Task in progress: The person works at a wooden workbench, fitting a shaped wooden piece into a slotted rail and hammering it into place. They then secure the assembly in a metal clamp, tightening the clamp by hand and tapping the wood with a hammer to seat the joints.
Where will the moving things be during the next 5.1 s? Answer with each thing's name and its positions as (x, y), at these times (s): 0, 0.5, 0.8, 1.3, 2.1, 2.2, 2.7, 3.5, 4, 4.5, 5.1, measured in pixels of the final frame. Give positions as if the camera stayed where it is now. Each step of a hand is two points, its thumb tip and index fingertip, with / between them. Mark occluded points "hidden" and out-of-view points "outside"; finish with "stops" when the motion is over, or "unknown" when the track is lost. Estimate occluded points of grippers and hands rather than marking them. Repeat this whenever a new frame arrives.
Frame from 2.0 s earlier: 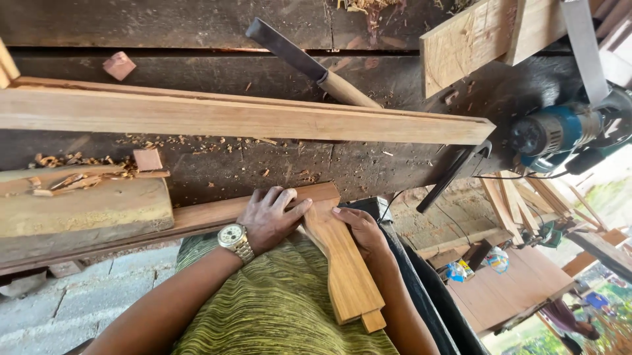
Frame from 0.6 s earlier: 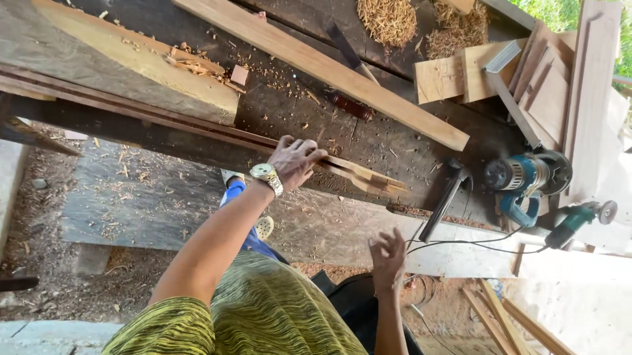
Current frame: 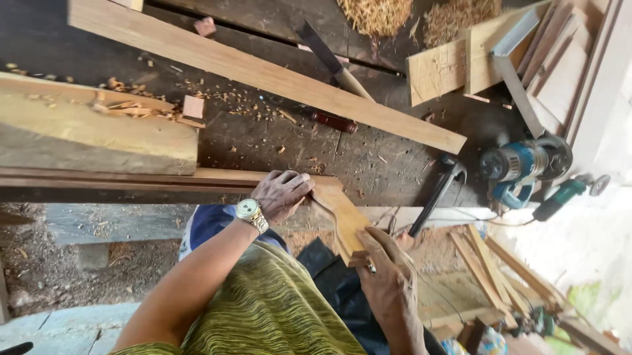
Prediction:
black claw hammer: (437, 193) (437, 193) (437, 193) (437, 193) (437, 193) (437, 193) (451, 164) (443, 181) (447, 185) stops
short pale wooden piece with tenons: (130, 4) (130, 4) (130, 4) (130, 4) (130, 4) (130, 4) (130, 4) (130, 4) (130, 4) (130, 4) outside
long slotted wooden rail: (272, 77) (272, 77) (272, 77) (272, 77) (272, 77) (272, 77) (272, 77) (272, 77) (272, 77) (338, 100) (370, 111)
curved shaped wooden piece: (344, 223) (345, 213) (345, 201) (344, 208) (340, 214) (340, 216) (346, 216) stops
left hand: (302, 197)/(312, 183) (300, 195)/(312, 175) (301, 184)/(313, 164) (280, 174)/(292, 156) (289, 185)/(308, 169) (289, 180)/(304, 169) (179, 202)/(181, 187) (234, 228)/(232, 219) (259, 193)/(245, 175) (191, 50)/outside outside
right hand: (360, 260)/(362, 234) (365, 256)/(361, 226) (358, 244)/(361, 220) (363, 255)/(362, 235) (362, 253)/(359, 220) (359, 256)/(360, 223) (437, 184)/(444, 156) (443, 176)/(461, 178) (422, 144)/(447, 128) (318, 116)/(326, 73) (325, 123)/(333, 88)

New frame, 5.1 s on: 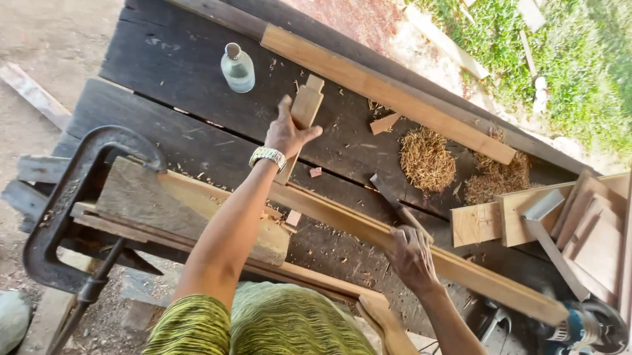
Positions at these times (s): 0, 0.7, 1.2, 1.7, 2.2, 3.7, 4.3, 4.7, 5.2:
black claw hammer: (493, 323) (493, 323) (493, 323) (493, 323) (493, 323) (491, 325) (423, 256) (395, 238) (432, 243)
short pale wooden piece with tenons: (300, 120) (280, 195) (289, 209) (260, 186) (201, 155) (214, 199) stops
long slotted wooden rail: (420, 251) (386, 265) (390, 272) (377, 256) (368, 246) (247, 216) stops
narrow red-handled chisel: (381, 243) (381, 243) (381, 243) (381, 243) (381, 243) (381, 243) (381, 243) (381, 243) (392, 249)
left hand: (319, 132)/(293, 101) (302, 199)/(291, 181) (302, 209)/(292, 195) (276, 196)/(272, 175) (230, 157)/(194, 128) (250, 268)/(249, 255) (289, 303)/(290, 294) (268, 327)/(268, 316) (298, 303)/(301, 297)
right hand: (383, 252)/(393, 230) (355, 259)/(361, 240) (303, 230)/(296, 208) (300, 222)/(286, 198) (305, 222)/(303, 194) (481, 330)/(482, 341) (418, 264)/(425, 255) (389, 253)/(400, 247) (411, 255)/(413, 252)

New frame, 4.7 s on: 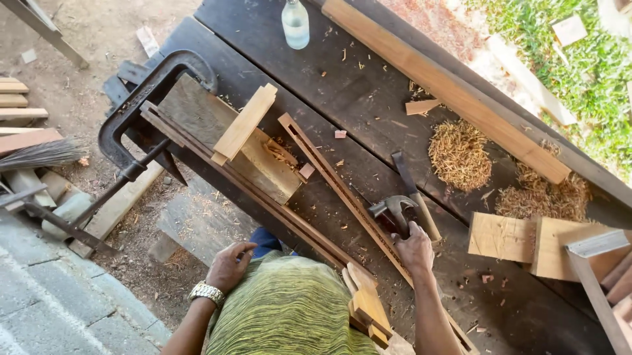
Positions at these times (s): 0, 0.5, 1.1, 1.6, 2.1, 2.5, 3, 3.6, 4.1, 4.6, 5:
black claw hammer: (403, 223) (428, 223) (264, 168) (204, 127) (223, 87) (245, 112) (254, 140) (256, 157) (252, 144) (250, 140) (269, 155)
narrow red-handled chisel: (378, 217) (390, 209) (229, 198) (131, 142) (88, 114) (46, 75) (42, 56) (84, 77) (94, 65) (89, 66) (183, 57)
left hand: (252, 252)/(255, 244) (280, 222)/(284, 218) (224, 209)/(239, 177) (136, 160)/(144, 142) (109, 121)/(103, 113) (67, 73)/(58, 64) (56, 52)/(39, 43) (95, 67)/(93, 72) (106, 58)/(103, 62) (96, 70)/(90, 54) (197, 76)/(198, 63)
right hand: (391, 232)/(406, 231) (407, 224)/(412, 226) (263, 194)/(271, 200) (207, 148)/(218, 157) (231, 115)/(244, 118) (244, 138)/(260, 139) (255, 165)/(271, 164) (253, 181)/(273, 184) (250, 168)/(267, 172) (250, 164)/(266, 166) (263, 178)/(278, 183)

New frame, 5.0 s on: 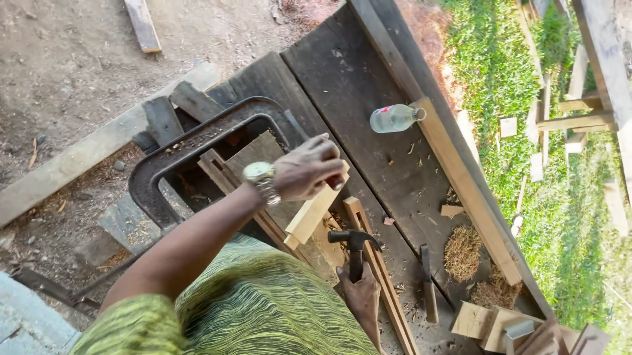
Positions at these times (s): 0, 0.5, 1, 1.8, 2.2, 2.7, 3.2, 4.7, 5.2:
black claw hammer: (355, 254) (355, 258) (367, 251) (355, 250) (359, 251) (368, 232) (361, 228) (240, 210) (219, 193)
short pale wooden piece with tenons: (314, 209) (320, 205) (317, 199) (164, 191) (168, 188) (180, 191) (192, 188) (193, 162) (204, 190)
narrow red-handled chisel: (311, 146) (328, 156) stops
left hand: (324, 176)/(336, 169) (319, 198)/(333, 185) (301, 230)/(293, 199) (122, 206)/(123, 186) (131, 202)/(131, 181) (151, 207)/(147, 187) (189, 191)/(161, 178) (219, 176)/(194, 152) (225, 187)/(194, 162)
right hand: (339, 270)/(350, 276) (338, 272)/(350, 280) (346, 262)/(352, 257) (335, 264)/(342, 260) (340, 260)/(348, 260) (351, 241)/(359, 238) (345, 238)/(355, 240) (251, 241)/(253, 200) (230, 223)/(231, 179)

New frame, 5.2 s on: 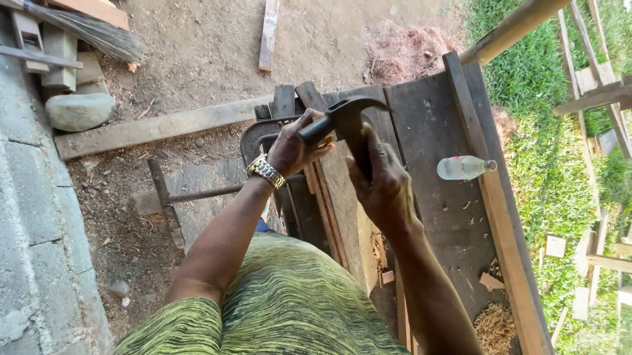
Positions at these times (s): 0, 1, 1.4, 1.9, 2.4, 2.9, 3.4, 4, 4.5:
black claw hammer: (353, 133) (341, 138) (352, 145) (421, 188) (449, 287) (426, 279) (434, 279) (381, 237) (346, 238)
short pale wooden piece with tenons: (322, 142) (316, 142) (319, 125) (300, 102) (414, 197) (396, 216) stops
narrow red-handled chisel: (396, 180) (396, 180) (396, 180) (396, 180) (396, 180) (396, 180) (391, 173) (302, 96) (299, 103)
left hand: (335, 148)/(324, 120) (331, 150)/(323, 124) (328, 152)/(320, 123) (311, 111)/(295, 82) (391, 233)/(411, 235) (387, 212)/(394, 210) (392, 172)/(390, 166) (321, 108)/(320, 92) (321, 116)/(317, 112)
right hand: (347, 160)/(367, 125) (344, 170)/(363, 129) (353, 178)/(372, 140) (409, 203)/(433, 185) (430, 283)/(435, 286) (412, 283)/(420, 282) (418, 279)/(422, 280) (367, 249)/(375, 249) (336, 253)/(351, 243)

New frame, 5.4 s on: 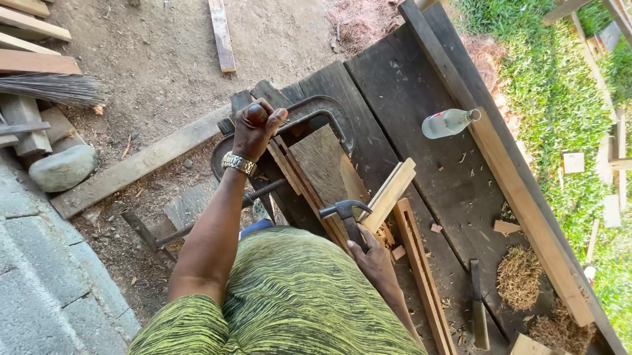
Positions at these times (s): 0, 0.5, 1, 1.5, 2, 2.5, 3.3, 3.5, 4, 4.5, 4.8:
black claw hammer: (351, 224) (350, 224) (351, 224) (351, 223) (357, 195) (325, 189) (304, 156) (346, 231) (346, 213) (336, 192) (299, 155)
narrow red-handled chisel: (255, 114) (252, 116) (251, 116) (267, 121) (292, 138) (288, 152) (285, 147) (284, 146) (282, 143) (283, 142) hidden
left hand: (285, 111)/(274, 122) (282, 111)/(271, 122) (280, 111)/(269, 122) (295, 119)/(282, 127) (315, 146)/(296, 145) (312, 151)/(296, 152) (310, 146)/(295, 147) (309, 144)/(295, 146) (308, 144)/(295, 146) (303, 143)/(294, 142) (299, 150)/(292, 146)
right hand: (349, 242)/(358, 225) (349, 242)/(358, 226) (348, 242)/(358, 226) (348, 242)/(357, 227) (346, 220)/(359, 219) (323, 199)/(341, 185) (320, 188)/(330, 174) (329, 199)/(332, 187) (321, 192)/(340, 179) (321, 182)/(337, 171) (322, 181)/(328, 168)

